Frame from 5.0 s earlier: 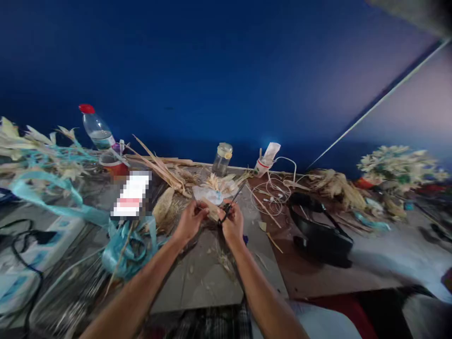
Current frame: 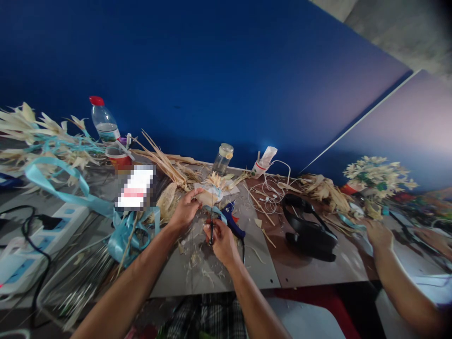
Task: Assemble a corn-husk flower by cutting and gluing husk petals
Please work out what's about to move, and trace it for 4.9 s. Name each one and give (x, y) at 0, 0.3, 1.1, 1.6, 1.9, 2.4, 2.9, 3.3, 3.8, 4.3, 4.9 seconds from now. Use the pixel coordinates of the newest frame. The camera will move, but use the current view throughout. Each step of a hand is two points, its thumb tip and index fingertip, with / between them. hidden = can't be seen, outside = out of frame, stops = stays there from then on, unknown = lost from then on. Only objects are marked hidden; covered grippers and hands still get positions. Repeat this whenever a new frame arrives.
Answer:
black-handled scissors: (212, 229) (213, 231) (217, 236) (220, 240) stops
corn husk petal piece: (207, 198) (207, 199) (208, 202) (209, 206) (210, 207) (212, 209) (213, 211) stops
right hand: (205, 225)/(205, 225) (207, 228)/(205, 228) (210, 235)/(209, 236) (211, 243)/(212, 242) (213, 244)/(214, 245) (211, 248)/(214, 246) (212, 245)/(213, 243) stops

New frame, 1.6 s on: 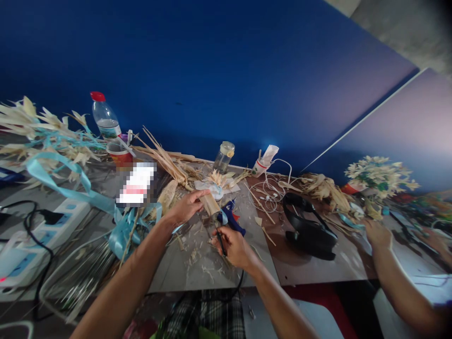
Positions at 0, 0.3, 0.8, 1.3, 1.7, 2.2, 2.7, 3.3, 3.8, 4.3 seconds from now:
corn husk petal piece: (210, 203) (211, 205) (213, 207) (214, 209) stops
left hand: (204, 206)/(212, 192) (206, 207)/(214, 194) (206, 208)/(215, 194) (207, 210)/(217, 196) (208, 211)/(217, 197) (211, 213)/(219, 197) (213, 212)/(217, 192) stops

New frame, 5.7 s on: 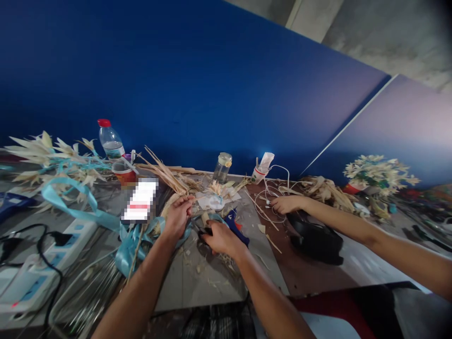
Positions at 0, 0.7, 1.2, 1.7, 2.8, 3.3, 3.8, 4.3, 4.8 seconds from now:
black-handled scissors: (204, 233) (197, 242) stops
corn husk petal piece: (192, 200) (192, 199) (195, 197) (197, 194) (202, 197) (200, 198) (203, 199) (205, 204) (209, 208)
thin wooden stick: (265, 215) (265, 215) (265, 215) (265, 215) (265, 215) (251, 190) (218, 205) (219, 215) (225, 224)
left hand: (195, 201)/(193, 199) (198, 201)/(194, 199) (197, 204)/(197, 202) (197, 200)/(194, 203) (202, 202)/(198, 204) (200, 204)/(197, 206) (202, 203)/(197, 206) (208, 206)/(204, 211) (213, 209)/(209, 214)
right hand: (205, 236)/(204, 232) (198, 241)/(202, 230) (224, 219)/(219, 217) (213, 215)/(211, 210) (252, 194)/(249, 190) (257, 197)/(257, 195) (214, 203)/(208, 204) (208, 202)/(214, 215) (212, 204)/(213, 217)

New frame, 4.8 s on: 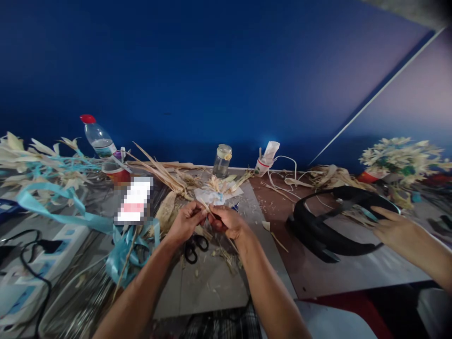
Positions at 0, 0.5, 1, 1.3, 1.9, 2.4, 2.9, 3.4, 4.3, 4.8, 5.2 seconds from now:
corn husk petal piece: (206, 209) (206, 208) (201, 204) (203, 205) (204, 207) (205, 207) (204, 209) (191, 197) (201, 202) stops
thin wooden stick: (222, 228) (225, 231) (221, 224) (220, 225) (223, 229) (215, 234) (207, 242) (225, 227) (212, 237) (215, 236) (216, 236)
left hand: (209, 211)/(205, 215) (201, 208)/(196, 212) (200, 203)/(197, 205) (204, 205)/(201, 209) (203, 206)/(199, 207) (202, 207)/(199, 208) (200, 206)/(197, 209) (186, 199)/(182, 202) (203, 205)/(198, 208) (199, 205)/(193, 208) (197, 204)/(191, 207)
right hand: (208, 204)/(211, 218) (219, 199)/(222, 213) (206, 200)/(202, 216) (208, 202)/(207, 217) (206, 207)/(206, 217) (212, 206)/(214, 217) (215, 205)/(220, 218) (237, 194)/(239, 206) (205, 201)/(205, 217) (212, 200)/(215, 218) (214, 202)/(217, 217)

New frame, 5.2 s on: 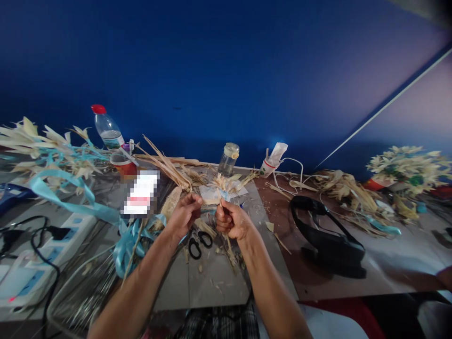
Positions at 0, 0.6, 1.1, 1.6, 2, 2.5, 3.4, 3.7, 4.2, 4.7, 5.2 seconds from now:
corn husk petal piece: (210, 201) (202, 194) (208, 196) (211, 199) (223, 198) (218, 200) (210, 204) (209, 205) (207, 207) (208, 206) (211, 196)
thin wooden stick: (227, 233) (248, 215) (240, 203) stops
left hand: (204, 200)/(197, 203) (197, 195)/(190, 198) (206, 199)/(201, 201) (208, 200)/(205, 204) (211, 204)/(217, 201) (210, 203)/(211, 206) (207, 211)/(201, 214) (204, 212)/(199, 215) (204, 212)/(200, 215) (208, 211)/(199, 215) (209, 203)/(205, 206)
right hand: (221, 199)/(224, 215) (255, 186)/(249, 196) (257, 185)/(249, 189) (214, 203)/(212, 204) (226, 195)/(226, 202) (220, 199)/(221, 207) (225, 232)/(221, 231) (225, 226)/(219, 226) (221, 226)/(219, 227) (231, 205)/(232, 206) (216, 206)/(215, 200)

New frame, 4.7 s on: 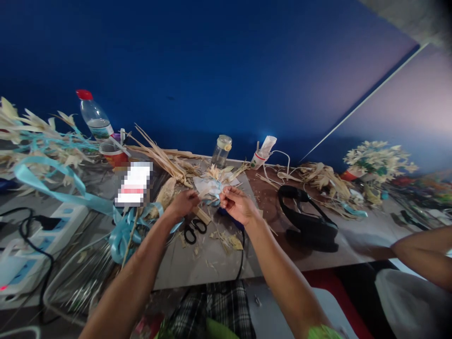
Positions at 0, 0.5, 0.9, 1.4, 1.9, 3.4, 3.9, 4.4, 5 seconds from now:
corn husk petal piece: (203, 194) (206, 184) (207, 186) (202, 180) (204, 184) (210, 186) stops
left hand: (202, 199)/(195, 203) (204, 190)/(200, 194) (206, 191)/(201, 196) (203, 188)/(196, 191) (205, 190)/(198, 194) (208, 198)/(205, 193) stops
right hand: (225, 191)/(226, 193) (211, 193)/(209, 188) (207, 191)/(207, 188) (215, 187)/(212, 188) (208, 188)/(206, 189) (212, 188)/(211, 189) stops

